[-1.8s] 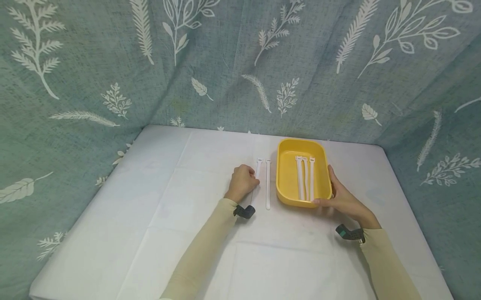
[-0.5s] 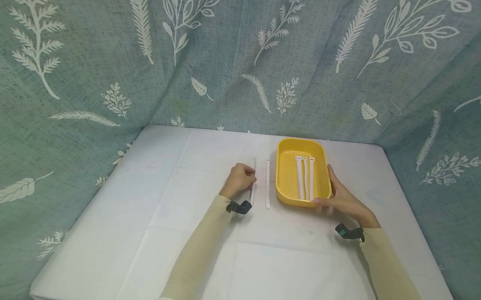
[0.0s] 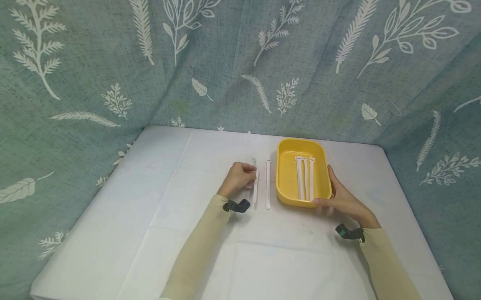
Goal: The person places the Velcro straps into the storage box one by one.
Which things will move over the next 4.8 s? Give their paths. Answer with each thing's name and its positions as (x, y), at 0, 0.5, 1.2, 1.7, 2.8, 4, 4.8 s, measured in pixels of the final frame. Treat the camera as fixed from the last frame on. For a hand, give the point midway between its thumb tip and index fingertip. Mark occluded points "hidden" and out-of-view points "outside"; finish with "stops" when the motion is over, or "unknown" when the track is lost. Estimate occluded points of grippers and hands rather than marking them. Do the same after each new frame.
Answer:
white Velcro strap: (256, 182) (258, 178) (267, 169) (276, 162) (294, 161) (312, 166) (314, 176)
left hand: (246, 172) (248, 169) (257, 162) (265, 157) (283, 156) (300, 163) (303, 172)

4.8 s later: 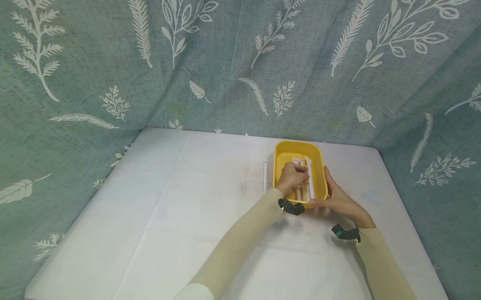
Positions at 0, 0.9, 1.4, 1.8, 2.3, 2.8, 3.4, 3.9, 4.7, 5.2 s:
left hand: (300, 173) (297, 178) (298, 175) (293, 169) (271, 160) (253, 162) (251, 169) (251, 175) (256, 179) (256, 181)

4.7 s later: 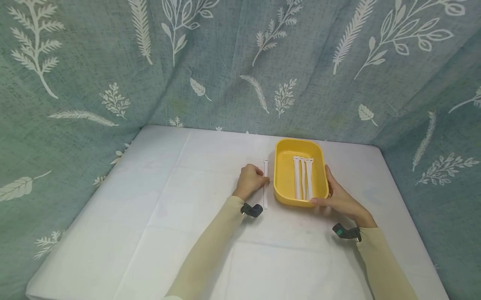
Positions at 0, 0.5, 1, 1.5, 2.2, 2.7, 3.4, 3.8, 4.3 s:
white Velcro strap: (265, 184) (265, 184) (265, 184) (264, 183) (263, 176) (265, 170) (271, 164) (276, 161) (281, 161)
left hand: (257, 178) (256, 179) (254, 177) (254, 175) (252, 169) (255, 163) (260, 158) (265, 156) (270, 156)

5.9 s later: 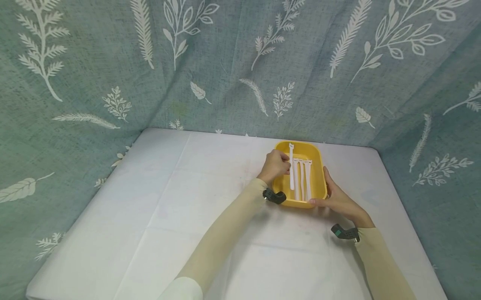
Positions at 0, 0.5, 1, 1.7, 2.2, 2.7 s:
white Velcro strap: (292, 167) (293, 170) (293, 172) (291, 177) (289, 180) (288, 182)
left hand: (280, 161) (280, 163) (278, 170) stops

